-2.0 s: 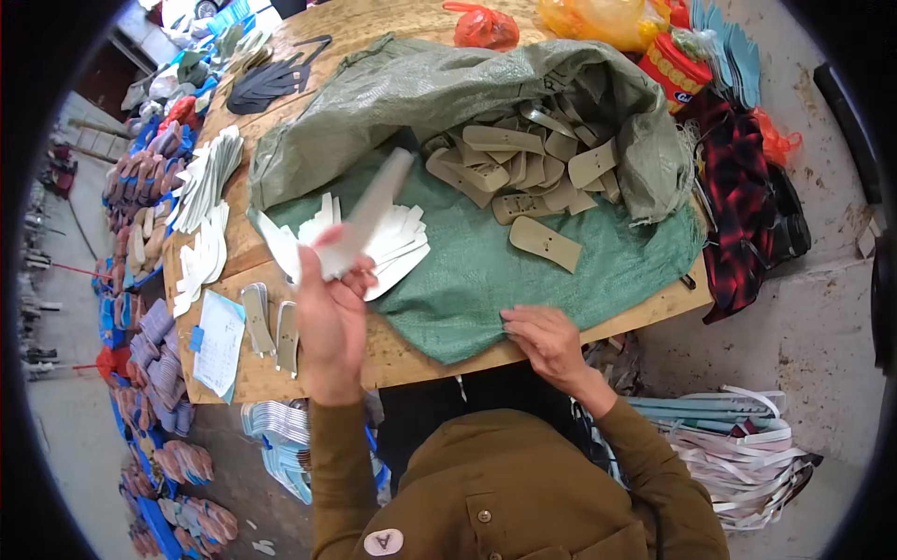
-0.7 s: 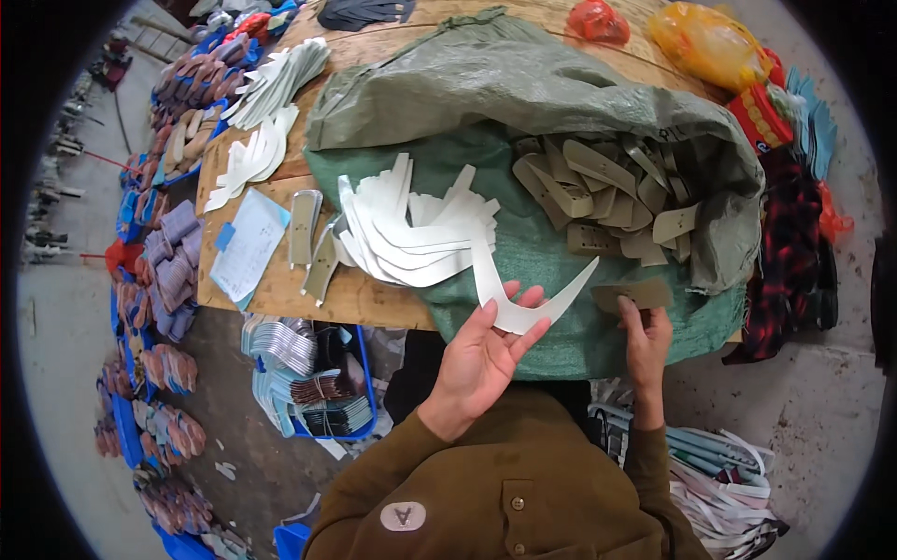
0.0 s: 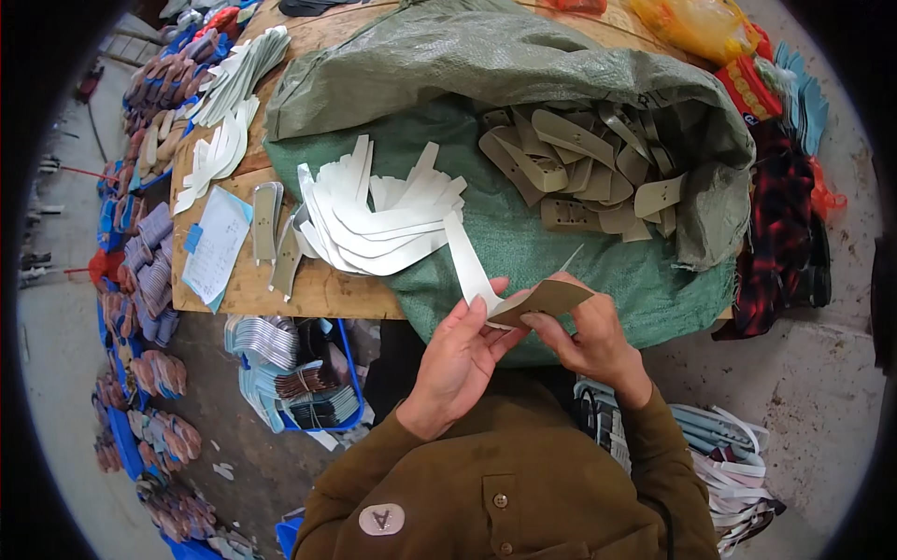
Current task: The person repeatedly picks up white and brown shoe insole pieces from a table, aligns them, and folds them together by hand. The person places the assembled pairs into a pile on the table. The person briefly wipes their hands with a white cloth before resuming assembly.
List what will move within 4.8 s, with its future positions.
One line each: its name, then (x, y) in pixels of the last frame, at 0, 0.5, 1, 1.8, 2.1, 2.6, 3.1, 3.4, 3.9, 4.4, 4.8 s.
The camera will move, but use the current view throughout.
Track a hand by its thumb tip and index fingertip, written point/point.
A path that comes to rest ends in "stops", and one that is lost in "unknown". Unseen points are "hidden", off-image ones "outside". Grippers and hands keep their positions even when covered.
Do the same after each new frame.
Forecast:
brown insole board: (541, 302) (542, 302) (529, 338) (514, 314) (508, 298) (515, 307) (521, 296) (502, 305) (480, 326) (485, 306) (483, 302)
white curved strip: (493, 308) (494, 307) (501, 300) (509, 287) (512, 278) (506, 270) (507, 265) (536, 251) (505, 267) (493, 268) (499, 281)
left hand: (476, 298)/(504, 283) (479, 299)/(507, 284) (465, 287)/(460, 291) (475, 315)/(491, 290) (487, 310)/(495, 281) (506, 284)/(511, 278) (501, 304)/(507, 299) (506, 317)/(522, 279) (477, 316)/(478, 301) (468, 301)/(469, 289) (466, 301)/(467, 275)
right hand: (531, 320)/(535, 300) (531, 319)/(538, 301) (535, 345)/(537, 310) (514, 334)/(522, 297) (513, 317)/(524, 291) (508, 331)/(519, 317) (524, 323)/(522, 293) (515, 321)/(510, 277) (510, 271)/(496, 272) (502, 274)/(492, 269) (529, 275)/(509, 278)

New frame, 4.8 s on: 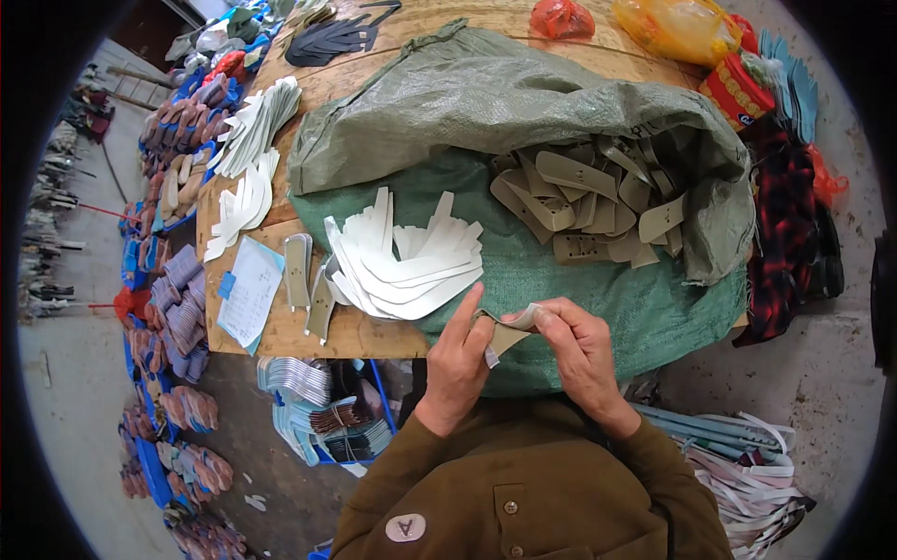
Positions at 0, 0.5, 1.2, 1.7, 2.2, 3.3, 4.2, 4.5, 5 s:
brown insole board: (505, 337) (516, 328) (521, 365) (486, 323) (538, 377) (537, 363) (525, 341) (521, 344) (525, 366)
white curved strip: (517, 318) (519, 312) (503, 354) (490, 292) (504, 347) (523, 349) (550, 319) (546, 334) (532, 358)
left hand: (489, 337)/(488, 315) (501, 327)/(501, 306) (532, 366)/(540, 357) (459, 277)/(482, 289) (511, 356)/(510, 366) (534, 375)/(544, 386) (512, 341)/(535, 367) (546, 376)/(535, 366) (503, 373)/(533, 389)
right hand: (543, 311)/(526, 316) (572, 326)/(549, 312) (533, 310)/(541, 329) (495, 327)/(509, 324) (532, 355)/(537, 352) (539, 326)/(538, 332) (550, 333)/(527, 273) (559, 307)/(514, 303) (549, 333)/(525, 321)

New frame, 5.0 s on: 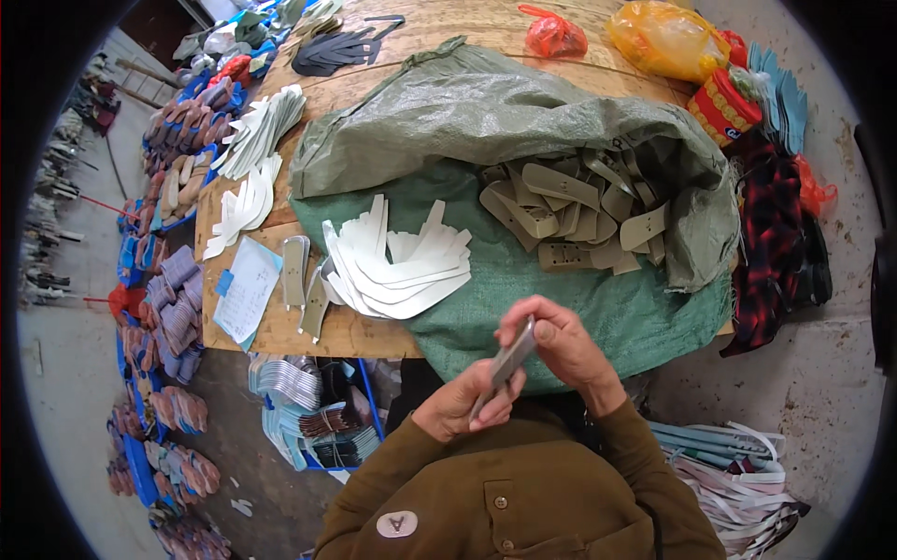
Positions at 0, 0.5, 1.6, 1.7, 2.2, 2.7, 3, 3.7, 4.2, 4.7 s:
brown insole board: (507, 364) (502, 344) (255, 264) stops
white curved strip: (514, 356) (490, 330) (251, 238) stops
brown insole board: (561, 185) (561, 185) (561, 185) (561, 185) (561, 184) (579, 257) (569, 302) (541, 308) (529, 310) (527, 312)
white curved strip: hidden hidden (398, 294) (390, 281) (465, 304) (443, 324) (465, 316) (487, 321) stops
left hand: (485, 368)/(516, 386) (500, 363)/(520, 371) (416, 316)/(397, 293) (417, 316)/(391, 291) (475, 306)/(493, 296) (400, 310)/(427, 298) (423, 307)/(449, 286) (465, 309)/(495, 296) stops
right hand: (529, 330)/(507, 319) (513, 337)/(500, 304) (412, 273)/(414, 270) (402, 247)/(400, 233) (584, 202)/(601, 175) (603, 267)/(603, 255) (585, 306)/(588, 292) (534, 328)/(537, 303) (523, 328)/(527, 304) (522, 327)/(525, 302)

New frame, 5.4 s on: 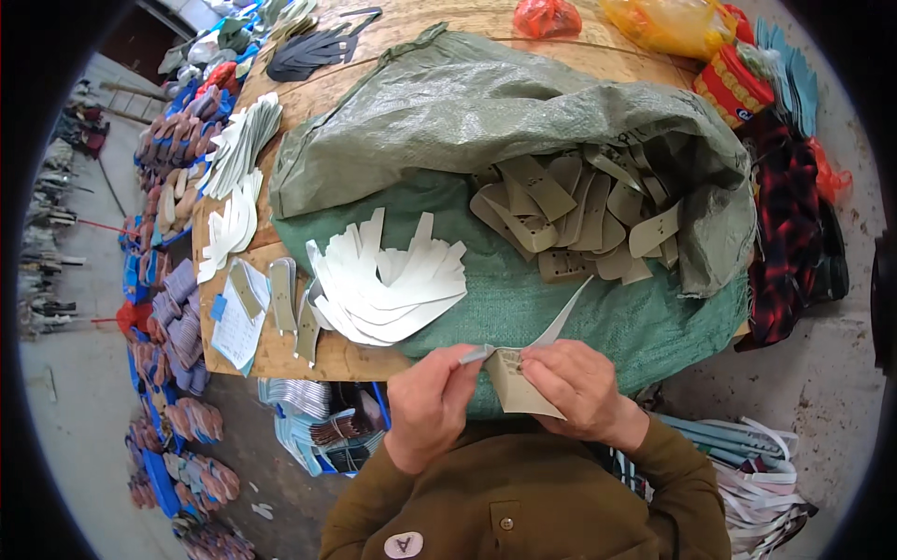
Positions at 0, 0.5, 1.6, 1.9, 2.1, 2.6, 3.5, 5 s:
brown insole board: (521, 384) (517, 382) (504, 383) (500, 386) (520, 364) (513, 354) (496, 380) (518, 388)
white curved strip: (496, 350) (496, 368) (480, 419) (486, 422) (495, 368) (492, 338) (513, 344) (498, 368)
left hand: (470, 359)/(472, 354) (471, 384)/(490, 356) (497, 355)/(505, 359) (502, 331)/(493, 360) (470, 322)/(492, 346) (509, 374)/(515, 340) (488, 374)/(480, 363) (530, 397)/(529, 374)
right hand: (531, 388)/(528, 363) (528, 385)/(524, 362) (504, 404)/(510, 379) (506, 409)/(507, 381) (522, 386)/(515, 353) (522, 371)/(515, 347) (514, 348)/(507, 339) (531, 331)/(539, 358)

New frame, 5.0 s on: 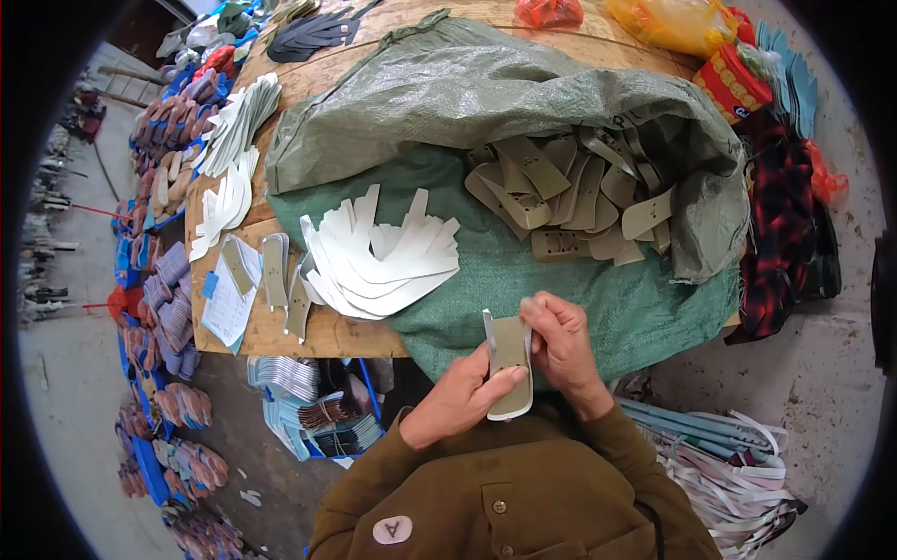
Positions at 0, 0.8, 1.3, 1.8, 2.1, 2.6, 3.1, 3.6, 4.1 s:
brown insole board: (509, 364) (524, 354) (515, 385) (526, 346) (512, 334) (498, 345) (486, 346) (477, 341) (436, 334)
white curved strip: (489, 344) (519, 371) (506, 362) (512, 330) (504, 315) (489, 327) (474, 324) (465, 320) (424, 318)
left hand: (520, 374)/(520, 352) (459, 308)/(460, 280) (510, 388)/(494, 399) (516, 359)/(517, 366) (514, 343)/(514, 347) (482, 336)/(524, 368) (478, 355)/(512, 368) (455, 341)/(505, 365) (378, 350)/(457, 361)
right hand: (522, 307)/(531, 334) (539, 348)/(536, 339) (519, 358)/(527, 355) (550, 301)/(534, 321) (535, 298)/(517, 282) (520, 294)/(513, 297) (500, 307)/(487, 301) (490, 319)/(478, 275) (414, 354)/(419, 281)

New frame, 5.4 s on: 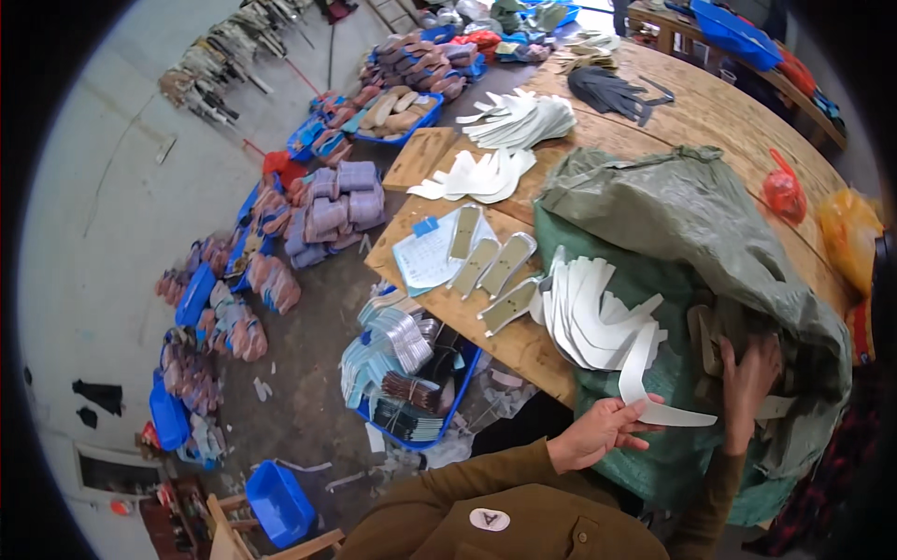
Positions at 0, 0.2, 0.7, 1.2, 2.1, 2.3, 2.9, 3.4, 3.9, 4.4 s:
brown insole board: hidden hidden (725, 425) (720, 427) (740, 428) (722, 419) (672, 419) (670, 419) (654, 447) (654, 442)
white curved strip: (638, 400) (638, 406) (633, 393) (628, 395) (635, 402) (628, 402) (634, 405) (635, 402) (651, 408) (646, 423)
left hand: (643, 403)/(661, 403) (638, 402)/(657, 398) (633, 385)/(657, 382) (620, 370)/(653, 378) (617, 375)/(648, 375) (618, 375)/(649, 373) (626, 391)/(657, 386) (628, 393)/(656, 387) (646, 398)/(645, 397) (642, 426)/(657, 421)
right hand: (730, 343)/(755, 335) (750, 342)/(759, 342) (718, 431)/(728, 423) (705, 424)/(711, 412) (719, 428)/(722, 422) (700, 430)/(716, 415) (653, 431)/(675, 412) (653, 431)/(674, 412) (655, 451)/(669, 436) (644, 455)/(664, 432)

